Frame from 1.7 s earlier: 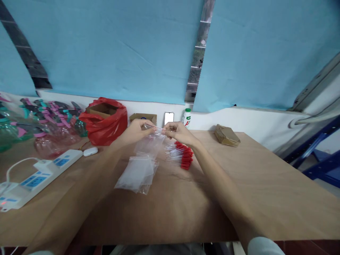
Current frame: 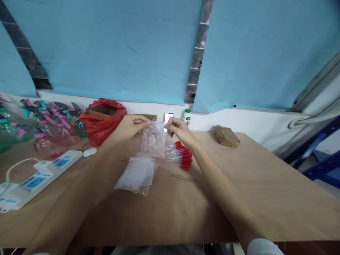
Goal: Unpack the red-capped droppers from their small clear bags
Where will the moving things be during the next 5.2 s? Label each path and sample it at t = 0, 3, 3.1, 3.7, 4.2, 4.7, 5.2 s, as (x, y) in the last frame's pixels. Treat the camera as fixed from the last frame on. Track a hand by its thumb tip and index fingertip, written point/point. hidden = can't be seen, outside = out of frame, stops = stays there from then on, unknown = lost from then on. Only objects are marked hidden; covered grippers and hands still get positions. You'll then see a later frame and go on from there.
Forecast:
small clear zip bag: hidden (143, 142) (143, 141) (155, 138) (162, 135) (162, 140) (160, 136)
small bunch of red-capped droppers: hidden (145, 143) (145, 142) (156, 140) (162, 135) (159, 139) (159, 134)
left hand: (153, 123)/(151, 123) (144, 137)/(142, 138) (144, 135)/(143, 135) (158, 131)/(157, 130) (159, 127)/(156, 131) (161, 128)/(157, 136) (158, 123)/(154, 131)
right hand: (166, 126)/(169, 128) (177, 145)/(172, 145) (176, 145)/(172, 146) (164, 134)/(164, 136) (162, 130)/(162, 132) (158, 134)/(160, 134) (161, 126)/(165, 128)

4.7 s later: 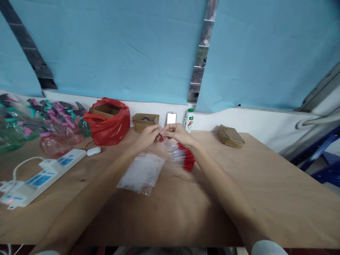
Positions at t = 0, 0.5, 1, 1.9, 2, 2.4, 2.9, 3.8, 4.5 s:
small clear zip bag: (165, 140) (163, 135) (159, 136) (159, 132) (159, 132) (158, 131) (161, 135) (160, 137) (162, 138)
small bunch of red-capped droppers: (162, 139) (162, 134) (160, 135) (162, 133) (161, 133) (161, 130) (166, 131) (172, 130) (172, 133)
left hand: (164, 128)/(160, 136) (161, 123)/(156, 130) (157, 124)/(153, 130) (164, 142)/(161, 127) (164, 139)/(159, 131) (161, 134)/(159, 133) (167, 138)/(164, 134) (162, 139)/(161, 138) (168, 142)/(166, 141)
right hand: (161, 134)/(163, 134) (164, 125)/(168, 127) (166, 132)/(171, 128) (168, 131)/(168, 123) (169, 130)/(169, 122) (168, 131)/(167, 125) (165, 135)/(162, 131) (176, 134)/(175, 128) (171, 138)/(169, 133)

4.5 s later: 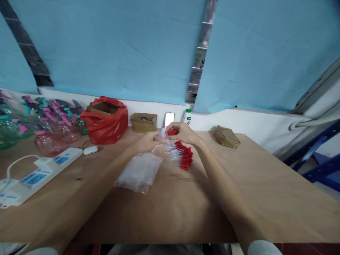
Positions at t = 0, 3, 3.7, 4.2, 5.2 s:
small clear zip bag: (160, 137) (152, 133) (157, 129) (160, 131) (164, 128)
left hand: (165, 141)/(164, 141) (155, 138)/(153, 137) (163, 136)/(157, 129) (159, 132)/(154, 132) (157, 130)/(156, 134)
right hand: (169, 138)/(167, 133) (178, 139)/(179, 139) (164, 132)/(164, 130) (174, 129)/(173, 123) (177, 117)/(178, 119)

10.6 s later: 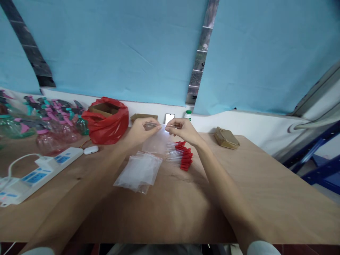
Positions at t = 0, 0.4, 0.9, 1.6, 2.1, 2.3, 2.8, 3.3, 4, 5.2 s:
small clear zip bag: (157, 141) (157, 140) (157, 133) (147, 171) hidden hidden hidden hidden hidden hidden
stack of empty clear bags: (139, 172) (139, 172) (139, 172) (139, 172) (139, 172) (139, 172) (139, 172) (136, 170) (124, 167) (127, 166)
left hand: (162, 127)/(161, 128) (162, 128)/(161, 128) (158, 121)/(157, 123) (148, 134)/(148, 135) (163, 137)/(162, 121) (165, 140)/(164, 122) (162, 135)/(164, 130) (166, 176)/(167, 162) (154, 158)/(160, 149) (173, 163)/(173, 164)
right hand: (165, 129)/(167, 130) (165, 128)/(167, 130) (167, 124)/(172, 128) (153, 154)/(160, 156) (162, 133)/(161, 123) (161, 134)/(164, 119) (167, 130)/(166, 122) (180, 152)/(176, 145) (187, 157)/(185, 154) (179, 163)/(175, 160)

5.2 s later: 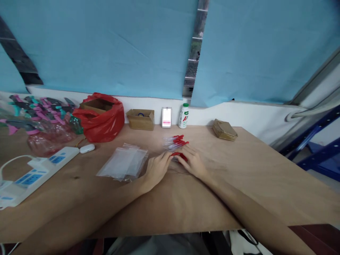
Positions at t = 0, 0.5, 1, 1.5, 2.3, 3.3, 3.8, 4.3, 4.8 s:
left hand: (171, 157)/(171, 158) (169, 162)/(168, 164) (170, 161)/(169, 165) (171, 160)/(167, 163) (170, 165)/(170, 167) (176, 162)/(178, 158) (176, 161)/(178, 156) (173, 161)/(170, 163) (172, 161)/(170, 164)
right hand: (177, 157)/(173, 154) (182, 157)/(183, 158) (176, 161)/(177, 157) (178, 161)/(182, 160) (210, 139)/(209, 138) (185, 160)/(186, 158) (183, 160)/(185, 159) (182, 161)/(181, 159) (186, 157)/(186, 157)

